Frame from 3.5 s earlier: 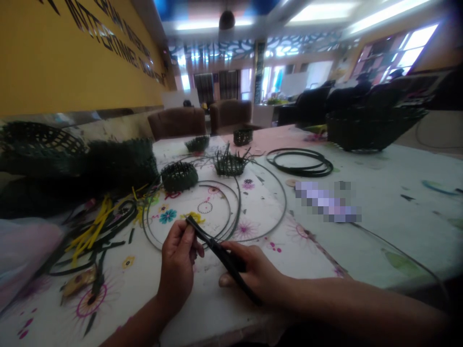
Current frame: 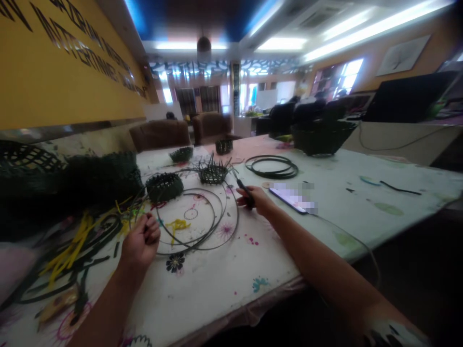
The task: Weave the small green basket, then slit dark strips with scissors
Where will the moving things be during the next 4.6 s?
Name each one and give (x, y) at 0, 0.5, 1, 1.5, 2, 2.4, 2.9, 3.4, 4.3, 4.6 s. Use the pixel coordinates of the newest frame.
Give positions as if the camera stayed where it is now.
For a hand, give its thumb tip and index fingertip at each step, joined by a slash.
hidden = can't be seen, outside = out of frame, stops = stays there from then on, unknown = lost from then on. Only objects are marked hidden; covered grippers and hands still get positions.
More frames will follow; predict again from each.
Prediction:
black-handled scissors: (242, 189) (240, 191) (242, 191) (240, 193) (240, 190) (243, 184) (246, 178) (240, 180) (203, 230) (200, 236)
long dark green strip: (210, 208) (210, 208) (210, 208) (210, 208) (210, 208) (210, 208) (195, 213) (171, 232) (164, 200) (158, 208)
thin coiled dark green strip: (187, 222) (191, 219) (187, 220) (190, 219) (195, 218) (198, 212) stops
left hand: (149, 216)/(149, 217) (172, 220)/(173, 224) (149, 216)/(148, 219) (131, 215)/(137, 216) (166, 218)/(165, 217) (179, 230)/(180, 209) (164, 220)/(169, 210) (130, 212)/(134, 216) (156, 215)/(161, 216) (150, 215)/(155, 219)
right hand: (238, 189)/(237, 192) (233, 193)/(238, 192) (234, 196)/(239, 195) (232, 196)/(237, 196) (238, 182)/(236, 189) (245, 177)/(238, 183) (252, 178)/(238, 178) (236, 188)/(233, 183) (208, 251)/(200, 229) (209, 251)/(200, 236)

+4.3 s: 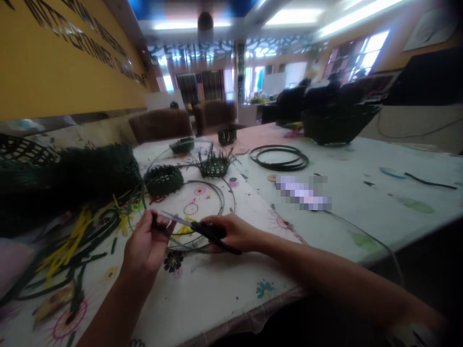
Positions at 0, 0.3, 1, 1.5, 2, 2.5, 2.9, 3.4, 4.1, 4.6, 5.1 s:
black-handled scissors: (201, 229) (198, 235) (217, 220) (215, 213) (211, 216) (207, 224) (206, 226) (207, 226) (211, 226) (203, 251) (203, 252)
long dark green strip: (156, 198) (147, 208) (157, 211) (176, 213) (274, 253) (274, 260) (273, 264) (271, 264) (136, 200) (119, 211) (119, 213)
left hand: (149, 213)/(154, 215) (143, 213)/(147, 219) (170, 211)/(177, 212) (206, 238)/(209, 233) (219, 248)/(226, 235) (226, 251)/(235, 248) (232, 257)/(237, 253) (235, 261)/(243, 257) (152, 208)/(148, 209) (138, 210)/(129, 220) (141, 211)/(137, 218)
right hand: (207, 254)/(198, 228) (208, 252)/(198, 236) (210, 231)/(207, 215) (215, 223)/(215, 228) (214, 228)/(215, 236) (210, 241)/(209, 241) (207, 241)/(209, 243) (203, 238)/(208, 241) (203, 239)/(204, 229) (200, 274)/(192, 248) (199, 277)/(192, 250)

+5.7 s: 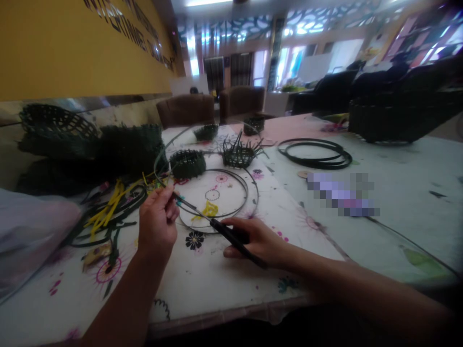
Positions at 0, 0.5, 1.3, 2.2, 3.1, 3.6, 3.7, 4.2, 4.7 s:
left hand: (176, 187)/(171, 194) (177, 188)/(167, 198) (172, 185)/(162, 193) (177, 187)/(169, 191) (178, 187)/(170, 193) (180, 187)/(170, 196) (180, 187)/(170, 195) (175, 186)/(168, 191) (181, 189)/(173, 197)
right hand: (223, 258)/(217, 232) (224, 258)/(219, 242) (223, 259)/(217, 239) (223, 257)/(228, 250) (223, 259)/(219, 244) (223, 258)/(217, 236) (222, 259)/(217, 237) stops

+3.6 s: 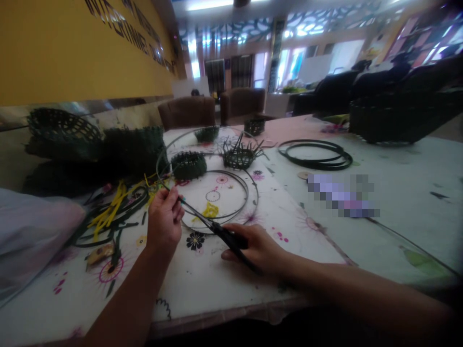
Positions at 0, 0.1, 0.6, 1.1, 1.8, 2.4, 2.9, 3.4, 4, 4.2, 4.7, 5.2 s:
right hand: (222, 258)/(217, 237) (222, 258)/(217, 238) (222, 258)/(218, 238) (222, 257)/(220, 240) (222, 257)/(219, 238) (223, 257)/(226, 248) (221, 256)/(224, 242) (223, 257)/(223, 246) (222, 259)/(223, 245) (223, 259)/(224, 246) (222, 260)/(220, 240) (223, 260)/(226, 249)

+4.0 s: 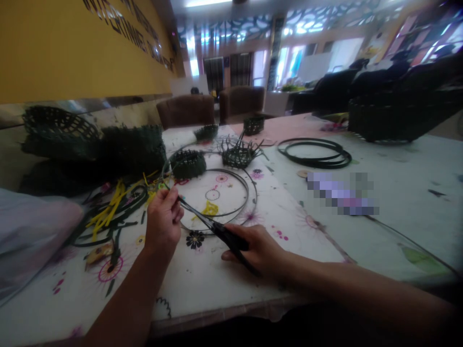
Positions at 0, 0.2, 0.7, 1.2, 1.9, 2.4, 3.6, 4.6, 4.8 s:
long dark green strip: (168, 183) (169, 185) (170, 185) (171, 187) (175, 188) (173, 189) (179, 194) (188, 194) (188, 194)
right hand: (223, 258)/(223, 243) (223, 257)/(224, 245) (223, 259)/(220, 238) (223, 259)/(227, 248) (223, 260)/(223, 244) (224, 261)/(225, 246) (222, 263)/(221, 244) (223, 256)/(220, 227) (224, 254)/(222, 226)

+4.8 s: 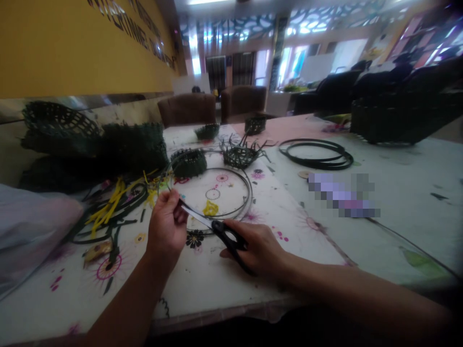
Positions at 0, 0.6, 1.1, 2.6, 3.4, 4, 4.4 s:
long dark green strip: (188, 193) (195, 192) (200, 191) (205, 188) stops

